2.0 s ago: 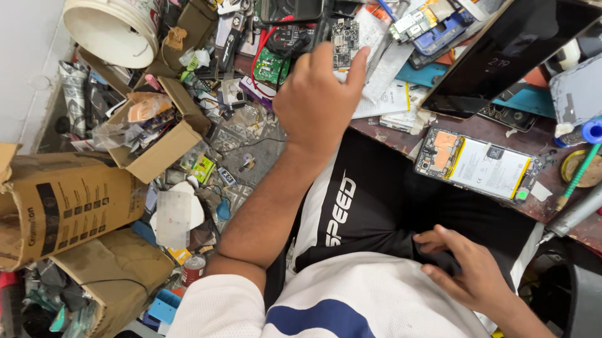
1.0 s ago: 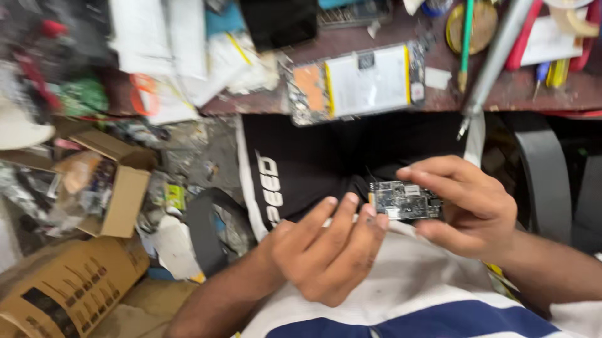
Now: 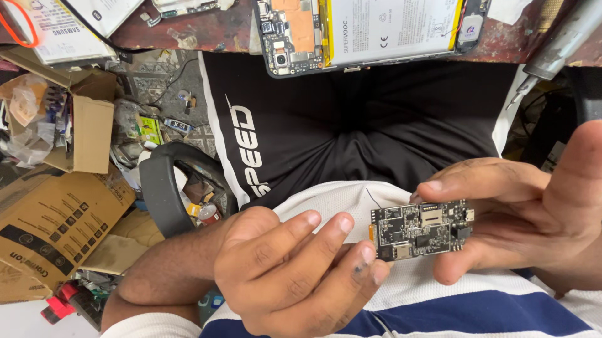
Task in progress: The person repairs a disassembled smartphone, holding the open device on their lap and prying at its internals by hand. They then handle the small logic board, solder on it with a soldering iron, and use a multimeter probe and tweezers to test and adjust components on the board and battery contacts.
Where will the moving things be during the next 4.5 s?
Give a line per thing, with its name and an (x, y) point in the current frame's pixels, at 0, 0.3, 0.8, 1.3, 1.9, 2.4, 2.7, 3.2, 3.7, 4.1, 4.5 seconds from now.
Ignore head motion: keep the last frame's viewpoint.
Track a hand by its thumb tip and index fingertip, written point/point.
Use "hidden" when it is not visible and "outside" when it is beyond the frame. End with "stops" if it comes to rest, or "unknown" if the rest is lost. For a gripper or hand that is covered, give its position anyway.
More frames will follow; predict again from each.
left hand: (349, 240)/(372, 254) (352, 239)/(370, 257) (347, 237)/(367, 257) (357, 230)/(371, 251) (357, 234)/(371, 251) (363, 240)/(369, 250) (356, 240)/(367, 253) (354, 239)/(371, 257) (358, 242)/(377, 255) (358, 235)/(381, 254) (367, 241)/(379, 257)
right hand: (450, 269)/(581, 143) (442, 269)/(578, 133) (443, 268)/(580, 136) (447, 271)/(600, 153) (446, 269)/outside (452, 262)/(597, 145) (436, 252)/(579, 128) (442, 246)/(559, 137) (456, 265)/(454, 162) (458, 271)/(436, 173) (455, 270)/(436, 173)

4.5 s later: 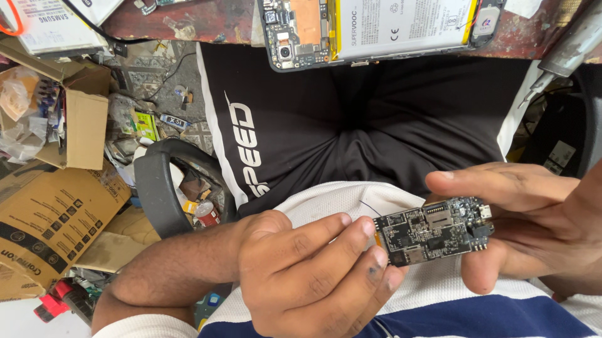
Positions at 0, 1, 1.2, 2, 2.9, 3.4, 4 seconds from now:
small black logic board: (434, 231) (427, 229) (427, 230) (431, 230) (443, 234) (435, 172) (411, 193)
left hand: (378, 246)/(391, 264) (386, 258)/(382, 271) (378, 250)/(385, 267) (383, 239)/(393, 265) (392, 246)/(391, 260) (420, 231)/(410, 234) (382, 207)/(383, 191)
right hand: (469, 276)/(449, 174) (443, 249)/(468, 155) (438, 242)/(584, 123) (443, 248)/outside (448, 255)/outside (449, 186)/outside (429, 199)/(552, 83)

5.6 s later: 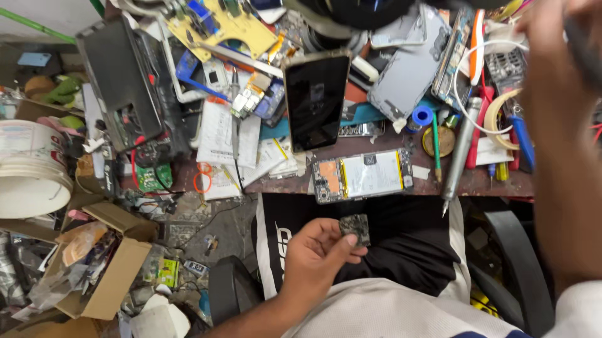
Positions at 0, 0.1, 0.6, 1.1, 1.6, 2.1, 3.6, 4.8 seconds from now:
small black logic board: (355, 229) (353, 227) (380, 235) (382, 224) (384, 227) (399, 245) stops
dark-handled soldering iron: hidden (507, 133) (491, 228) (442, 248) (433, 251) (454, 282) stops
left hand: (350, 239)/(349, 235) (349, 236)/(347, 233) (378, 246)/(371, 246) (379, 236)/(370, 236) (381, 242)/(374, 246) stops

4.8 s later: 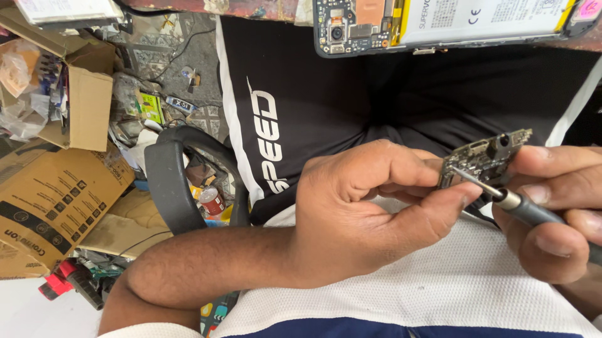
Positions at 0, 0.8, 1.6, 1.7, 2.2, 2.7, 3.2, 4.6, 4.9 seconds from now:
small black logic board: (483, 161) (489, 168) (490, 173) (489, 173) (486, 172) (486, 175) (440, 94) (457, 29) (454, 27)
dark-handled soldering iron: (543, 219) (543, 223) (549, 223) (548, 221) (558, 225) (547, 227) hidden (577, 128) (572, 124)
left hand: (461, 198)/(441, 189) (461, 201)/(439, 194) (462, 211)/(441, 203) (464, 211)/(443, 204) (459, 213)/(443, 200) (465, 209)/(446, 196) (434, 123)/(440, 77) (446, 53)/(426, 56) (446, 51)/(424, 61)
right hand: (575, 212)/(534, 205) (569, 206)/(527, 215) (557, 193)/(519, 214) (555, 192)/(518, 214) (519, 188)/(510, 230) (553, 198)/(531, 210) (575, 168)/outside (512, 88)/(575, 80) (504, 77)/(575, 66)

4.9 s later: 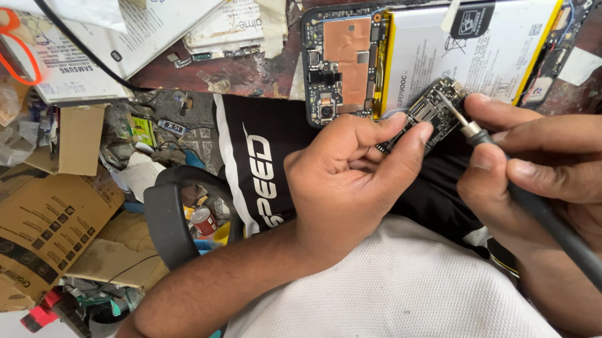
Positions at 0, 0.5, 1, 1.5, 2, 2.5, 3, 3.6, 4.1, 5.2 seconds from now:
dark-handled soldering iron: (527, 197) (525, 200) (524, 203) (518, 206) (518, 206) (526, 198) (524, 197) (523, 196) (520, 199) (551, 217)
left hand: (420, 134)/(402, 140) (421, 132)/(401, 144) (421, 133)/(403, 141) (422, 133)/(404, 140) (420, 134)/(403, 139) (421, 134)/(403, 138) (420, 134)/(402, 134) (422, 133)/(403, 136) (420, 135)/(402, 136) (417, 141)/(408, 129)
right hand: (471, 148)/(524, 153) (474, 153)/(515, 151) (472, 154)/(519, 157) (470, 152)/(513, 158) (473, 142)/(498, 180) (472, 144)/(520, 148) (470, 145)/(518, 142) (471, 147)/(517, 146) (470, 150)/(515, 148) (484, 153)/(543, 163)

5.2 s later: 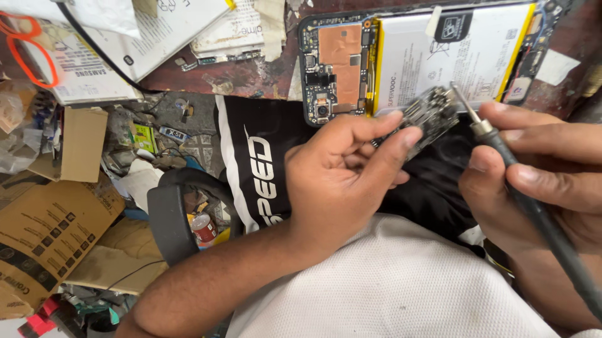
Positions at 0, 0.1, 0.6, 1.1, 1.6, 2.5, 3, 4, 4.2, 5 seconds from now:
small black logic board: (420, 119) (414, 128) (208, 56) (203, 18) (214, 34) stops
dark-handled soldering iron: (530, 205) (545, 209) (585, 219) outside outside outside (582, 306) (526, 216) (541, 216) (507, 233)
small phone speaker module with sticker: (517, 90) (517, 90) (517, 90) (517, 90) (517, 90) (517, 90) (517, 90) (571, 76) (582, 105) outside
left hand: (406, 137)/(398, 126) (397, 142)/(392, 123) (181, 83)/(140, 47) (180, 36)/(139, 32) (225, 57)/(152, 41) (533, 256)/(541, 235) (514, 210)/(530, 234) (451, 168)/(467, 165) (459, 164)/(488, 154) (419, 171)/(460, 162)
right hand: (470, 148)/(521, 154) (483, 153)/(537, 160) (515, 161)/(580, 176) (532, 180)/outside (556, 196)/outside (576, 236)/outside (493, 243)/(586, 282) (562, 91)/outside (589, 93)/outside (401, 259)/(413, 244)

